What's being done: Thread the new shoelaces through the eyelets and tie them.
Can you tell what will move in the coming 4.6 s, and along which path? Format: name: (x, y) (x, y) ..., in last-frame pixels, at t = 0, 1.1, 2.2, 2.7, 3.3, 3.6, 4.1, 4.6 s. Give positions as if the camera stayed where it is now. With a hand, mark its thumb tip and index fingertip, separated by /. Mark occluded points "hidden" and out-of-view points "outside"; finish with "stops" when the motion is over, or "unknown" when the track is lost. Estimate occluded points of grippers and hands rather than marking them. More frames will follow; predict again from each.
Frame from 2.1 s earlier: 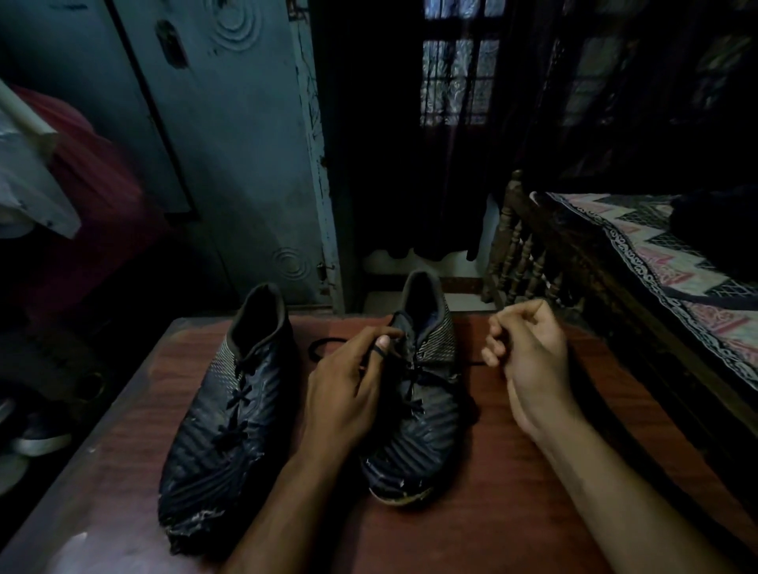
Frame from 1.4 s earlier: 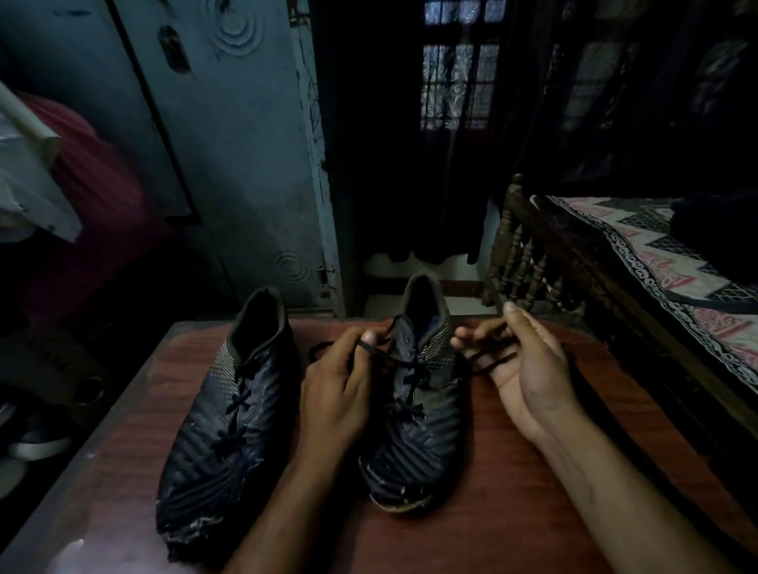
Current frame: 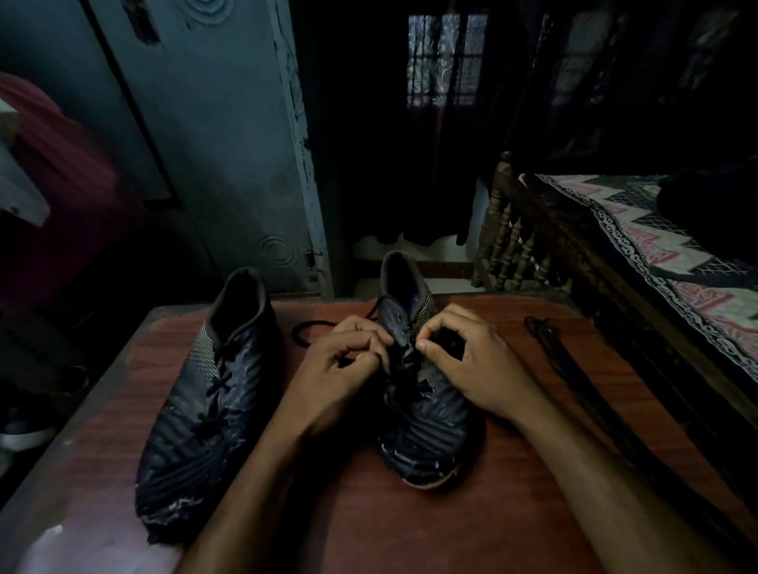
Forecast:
black worn sports shoe: (420, 381) (426, 378) (430, 388) (428, 391) (429, 389) (426, 387) (445, 396) (445, 396)
black shoelace: (405, 355) (415, 350) (417, 359) (416, 361) (416, 360) (413, 357) (441, 358) (432, 358)
left hand: (381, 361)/(386, 376) (385, 364)/(402, 305) (385, 342)/(400, 319) (378, 336)/(381, 328) (380, 336)/(385, 316) (379, 332)/(384, 313) (404, 342)/(415, 287) (386, 361)/(382, 365)
right hand: (419, 342)/(420, 344) (468, 296)/(462, 307) (422, 320)/(402, 302) (423, 326)/(427, 321) (434, 341)/(447, 343) (433, 346)/(453, 371) (473, 291)/(483, 336) (500, 291)/(521, 343)

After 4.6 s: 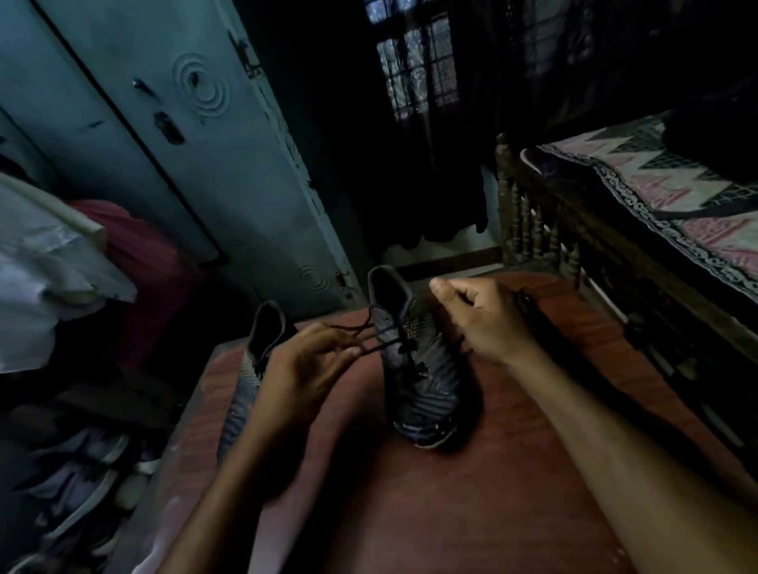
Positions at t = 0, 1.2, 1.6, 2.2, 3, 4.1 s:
black worn sports shoe: (417, 362) (417, 362) (418, 365) (410, 378) stops
left hand: (362, 348)/(360, 352) (421, 343)/(421, 318) (376, 331)/(381, 322) (390, 338)/(384, 340) (399, 344)/(396, 338) (398, 344)/(391, 319)
right hand: (433, 278)/(466, 314) (416, 302)/(435, 337) (417, 319)/(399, 296) (405, 338)/(402, 320) (404, 342)/(399, 324) (406, 338)/(408, 338)

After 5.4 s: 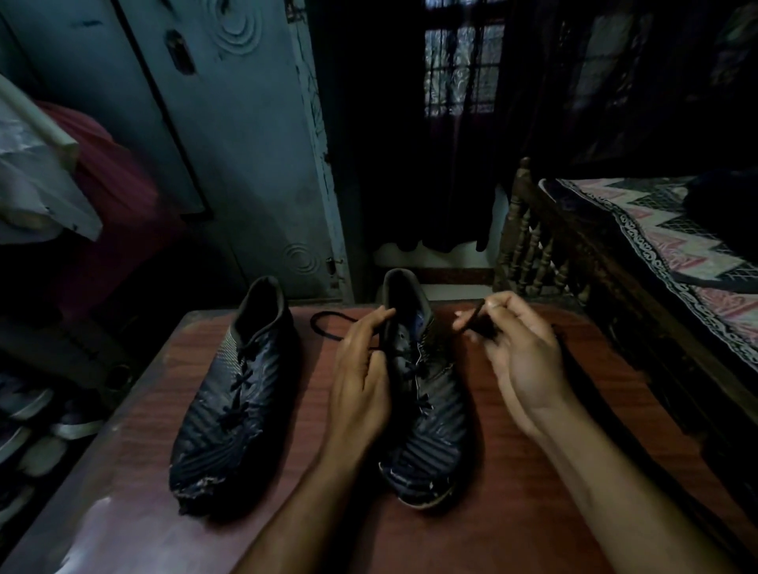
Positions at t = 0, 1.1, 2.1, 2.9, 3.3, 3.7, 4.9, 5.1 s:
black worn sports shoe: (424, 393) (424, 392) (445, 399) stops
black shoelace: (436, 350) (440, 350) (432, 338) (433, 335) (446, 366) (430, 361) (424, 365) (423, 364)
left hand: (380, 354)/(390, 313) (387, 371)/(402, 317) (378, 343)/(386, 349) (393, 340)/(399, 323) (390, 342)/(396, 306) (424, 355)/(411, 331) (410, 360)/(405, 344) (411, 360)/(405, 345)
right hand: (488, 302)/(480, 311) (510, 305)/(485, 312) (496, 324)/(491, 311) (462, 314)/(465, 326) (497, 305)/(498, 315) (434, 349)/(426, 342) (429, 357)/(427, 358) (432, 360)/(428, 358)

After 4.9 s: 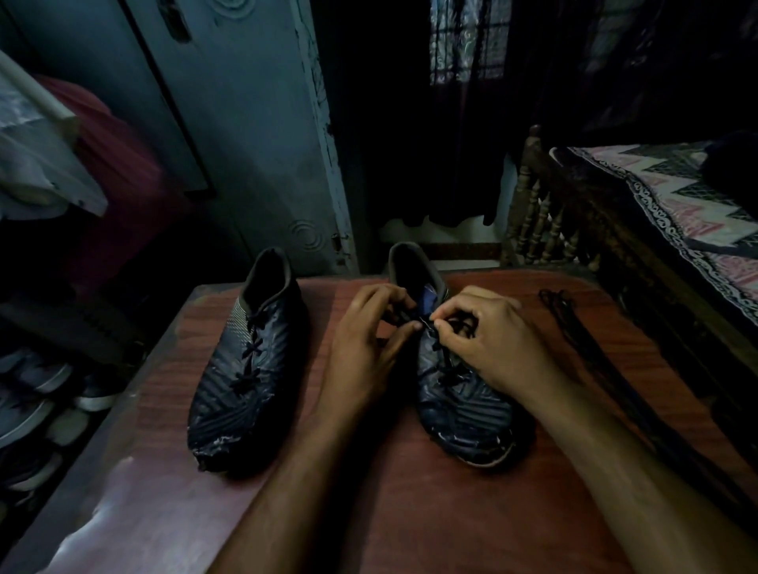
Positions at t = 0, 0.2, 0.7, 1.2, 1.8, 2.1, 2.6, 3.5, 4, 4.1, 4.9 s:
black worn sports shoe: (450, 365) (452, 365) (457, 365) (449, 365) (448, 365) (445, 365) (446, 364) (438, 361) (428, 350) (429, 348) (441, 349)
black shoelace: (431, 330) (431, 329) (434, 330) (436, 327) (434, 326) (432, 325) (441, 326) (428, 325) (411, 310) (411, 309) (399, 326)
left hand: (418, 325)/(413, 309) (419, 325)/(412, 311) (421, 325)/(415, 307) (422, 327)/(422, 317) (424, 324)/(427, 321) (414, 313)/(416, 316) (436, 328)/(429, 317) (387, 301)/(391, 309) (348, 300)/(351, 296) (348, 300)/(351, 293) (350, 387)/(328, 391)
right hand: (436, 322)/(434, 323) (439, 325)/(436, 324) (443, 326)/(441, 327) (446, 317)/(443, 322) (437, 319)/(440, 321) (439, 315)/(439, 313) (473, 293)/(463, 292) (447, 328)/(449, 316) (463, 301)/(456, 298) (466, 299)/(457, 297) (468, 304)/(462, 303)

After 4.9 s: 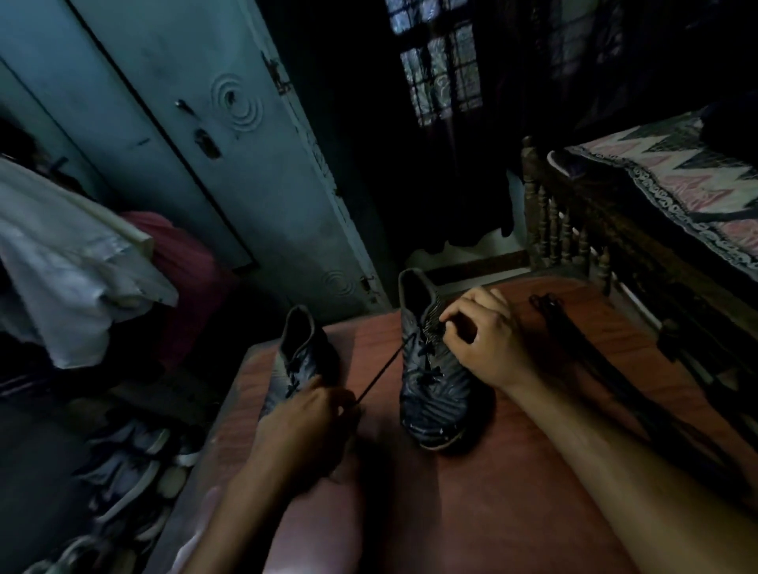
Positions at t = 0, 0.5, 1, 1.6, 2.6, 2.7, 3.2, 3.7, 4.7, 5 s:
black worn sports shoe: (434, 365) (433, 401) (412, 382) (412, 382) (412, 382) (412, 382) (412, 382) (424, 384) (432, 379) (423, 383)
black shoelace: (398, 352) (390, 362) (405, 373) (412, 384) (441, 360) (433, 350) (436, 344) (463, 355) (468, 339) (455, 321)
left hand: (364, 407)/(350, 414) (384, 388)/(398, 400) (365, 326)/(397, 308) (391, 392)/(413, 368) (453, 366)/(458, 375) (417, 343)/(422, 354) (427, 351)/(436, 355) (402, 341)/(404, 323) (410, 344)/(407, 319) (439, 351)/(432, 323)
right hand: (450, 323)/(448, 322) (406, 373)/(414, 366) (419, 310)/(405, 351) (400, 390)/(417, 384) (437, 297)/(411, 326) (439, 292)/(427, 340) (416, 333)/(419, 331) (433, 314)/(422, 303) (478, 269)/(441, 315) (467, 275)/(432, 314)

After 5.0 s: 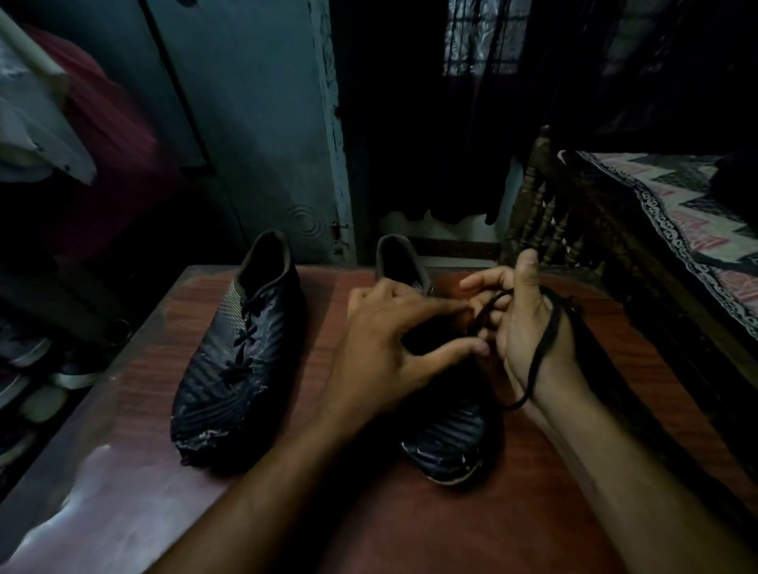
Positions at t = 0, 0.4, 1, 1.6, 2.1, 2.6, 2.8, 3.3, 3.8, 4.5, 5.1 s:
black worn sports shoe: (436, 373) (436, 373) (431, 367) (449, 374) (452, 377) (437, 379) (429, 376) (430, 375) (429, 374) (438, 378) (444, 382)
black shoelace: (500, 305) (499, 307) (478, 317) (466, 325) (458, 328) (435, 337) (419, 328) (416, 332) (393, 308) (425, 330) (423, 336)
left hand: (474, 338)/(464, 299) (439, 317)/(428, 286) (411, 313)/(419, 292) (429, 321)/(431, 294) (417, 313)/(417, 305) (383, 278)/(383, 290) (336, 264)/(344, 265) (377, 296)/(384, 280) (304, 255)/(316, 253) (414, 320)/(416, 298) (407, 315)/(421, 307)
right hand: (536, 251)/(463, 288) (439, 309)/(438, 292) (440, 315)/(445, 306) (443, 313)/(456, 298) (436, 322)/(443, 300) (415, 332)/(433, 309) (412, 335)/(431, 311) (424, 313)/(430, 309) (428, 327)/(422, 312) (435, 321)/(432, 316) (430, 329)/(435, 326)

